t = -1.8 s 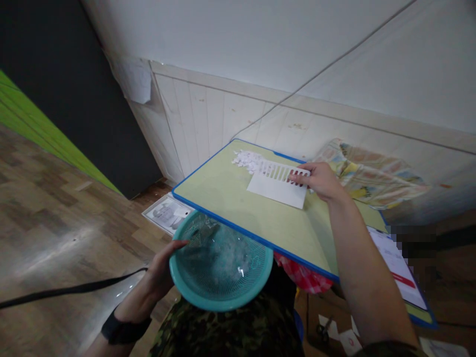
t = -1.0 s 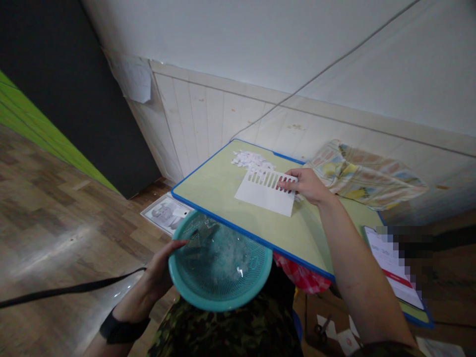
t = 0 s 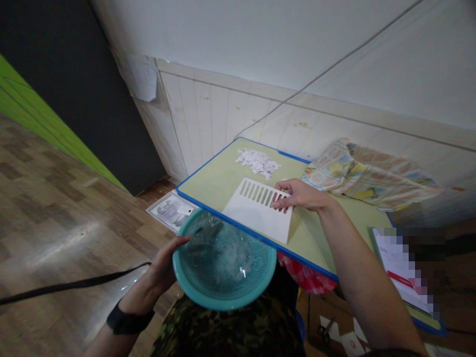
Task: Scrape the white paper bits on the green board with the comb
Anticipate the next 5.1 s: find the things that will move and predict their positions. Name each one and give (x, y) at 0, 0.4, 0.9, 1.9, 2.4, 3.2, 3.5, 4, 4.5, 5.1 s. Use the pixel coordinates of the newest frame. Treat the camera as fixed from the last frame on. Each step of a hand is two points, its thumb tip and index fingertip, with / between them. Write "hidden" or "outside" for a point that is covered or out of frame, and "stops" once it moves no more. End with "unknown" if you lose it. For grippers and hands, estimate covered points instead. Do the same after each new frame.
white slotted plastic comb scraper: (260, 209) (266, 203) (265, 179) (263, 172) (279, 178) (264, 185) (261, 187) (268, 184) (262, 188) (254, 202)
teal plastic basket: (225, 258) (223, 259) (220, 256) (218, 255) (218, 256) (218, 256) (219, 256) (218, 255) stops
left hand: (193, 241)/(197, 240) (193, 241)/(195, 241) (189, 238)/(195, 236) (189, 239)/(197, 236) (188, 239)/(196, 239) (188, 238)/(194, 239) (187, 239)/(193, 239) (186, 240)/(195, 235) (188, 238)/(189, 240) (184, 235)/(189, 238)
right hand: (274, 208)/(274, 203) (280, 196)/(281, 194) (276, 176)/(275, 168) (275, 177)/(271, 170) (290, 174)/(288, 169) (278, 181)/(277, 181) (277, 182)/(277, 183) (281, 179)/(282, 182) (275, 183)/(277, 186) (263, 194)/(267, 196)

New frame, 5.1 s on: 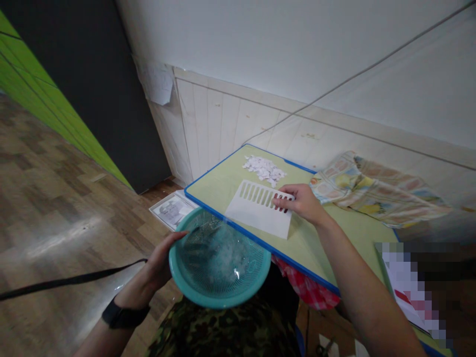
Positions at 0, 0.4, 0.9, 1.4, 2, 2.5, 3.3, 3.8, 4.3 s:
white slotted plastic comb scraper: (262, 208) (265, 210) (280, 183) (281, 187) (275, 189) (270, 191) (269, 197) (265, 201) (269, 204)
right hand: (271, 202)/(275, 203) (277, 201)/(279, 202) (294, 180)/(292, 172) (293, 183)/(291, 176) (287, 185)/(286, 178) (283, 188)/(282, 180) (282, 191)/(280, 185) (277, 194)/(276, 191) (279, 198)/(284, 199)

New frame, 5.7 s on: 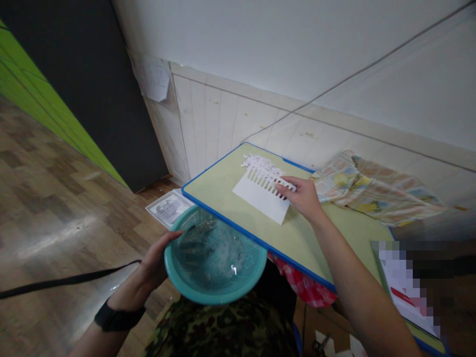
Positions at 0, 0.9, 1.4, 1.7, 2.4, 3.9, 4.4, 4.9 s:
white slotted plastic comb scraper: (265, 192) (258, 212) (277, 179) (266, 180) (258, 185) (251, 162) (246, 166) (240, 178)
teal plastic basket: (216, 253) (216, 253) (216, 255) (212, 256) (208, 257) (197, 256) (189, 254) (189, 253)
left hand: (185, 234)/(192, 235) (185, 235)/(190, 236) (185, 235)/(191, 237) (184, 237)/(189, 238) (180, 238)/(184, 238) (169, 233)/(174, 237) (163, 233)/(167, 236) (163, 232)/(168, 235)
right hand: (276, 186)/(276, 181) (268, 201)/(268, 201) (289, 173)/(290, 169) (276, 173)/(276, 171) (268, 177)/(270, 174) (261, 160)/(259, 155) (256, 170)/(253, 164) (254, 182)/(249, 181)

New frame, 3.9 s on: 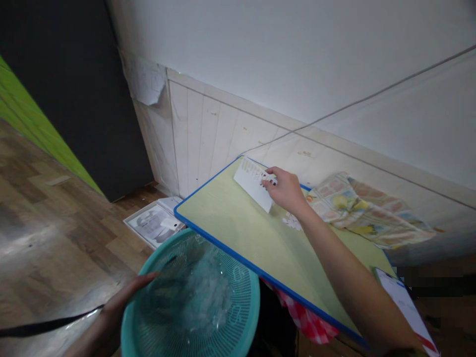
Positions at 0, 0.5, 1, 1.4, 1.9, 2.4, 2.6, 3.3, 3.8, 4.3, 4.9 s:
white slotted plastic comb scraper: (254, 182) (249, 188) (243, 201) (249, 233) (257, 246) (278, 258) (279, 269) (288, 209) (263, 186) stops
teal plastic basket: (192, 302) (182, 300) (182, 297) (192, 301) (201, 300) (209, 297) (208, 298) (204, 303) (203, 300) stops
left hand: (158, 273)/(163, 277) (149, 275)/(155, 275) (149, 271)/(155, 274) (158, 272)/(166, 278) (161, 273)/(171, 277) (168, 275)/(174, 281) (170, 274)/(176, 280) (169, 273)/(176, 276) (167, 273)/(175, 268) (163, 273)/(171, 267) (163, 272)/(169, 265)
right hand: (266, 182)/(263, 175) (260, 193)/(257, 185) (259, 208)/(253, 205) (271, 240)/(261, 240) (280, 247)/(270, 243) (304, 267)/(294, 259) (309, 276)/(297, 269) (304, 211)/(302, 202) (274, 185)/(271, 178) stops

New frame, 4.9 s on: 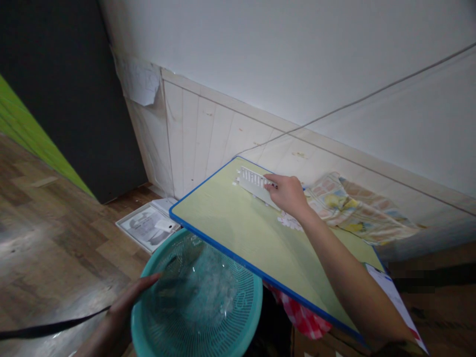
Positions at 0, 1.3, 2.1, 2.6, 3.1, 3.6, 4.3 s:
white slotted plastic comb scraper: (257, 185) (265, 192) (252, 190) (249, 215) (267, 231) (269, 239) (270, 242)
teal plastic basket: (197, 299) (196, 299) (187, 302) (196, 299) (205, 299) stops
left hand: (159, 273)/(165, 266) (159, 272)/(166, 266) (157, 272)/(169, 272) (159, 272)/(166, 276) (167, 271)/(175, 275) stops
right hand: (269, 184)/(263, 178) (276, 187)/(271, 180) (264, 193)/(260, 185) (269, 218)/(260, 214) (284, 229)/(279, 221) (285, 232)/(280, 222) (287, 234)/(280, 225)

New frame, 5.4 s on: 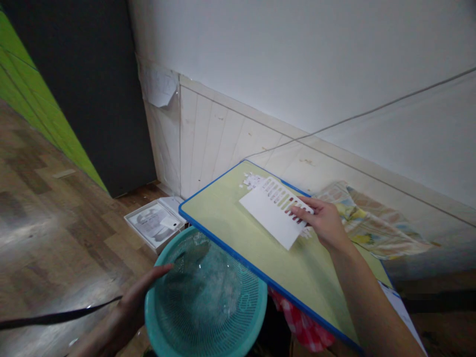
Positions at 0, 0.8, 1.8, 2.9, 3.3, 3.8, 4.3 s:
white slotted plastic comb scraper: (276, 210) (277, 199) (287, 196) (291, 207) (311, 219) (315, 224) (318, 232)
teal plastic basket: (206, 295) (204, 294) hidden (204, 298) (204, 302) stops
pile of white paper bits: (256, 182) (257, 183) (257, 184) (259, 185) (265, 188) stops
right hand: (290, 208)/(288, 200) (287, 190)/(280, 187) (298, 189)/(291, 185) (302, 201)/(295, 194) (326, 211)/(317, 203) (329, 219)/(322, 209) (331, 224)/(322, 214)

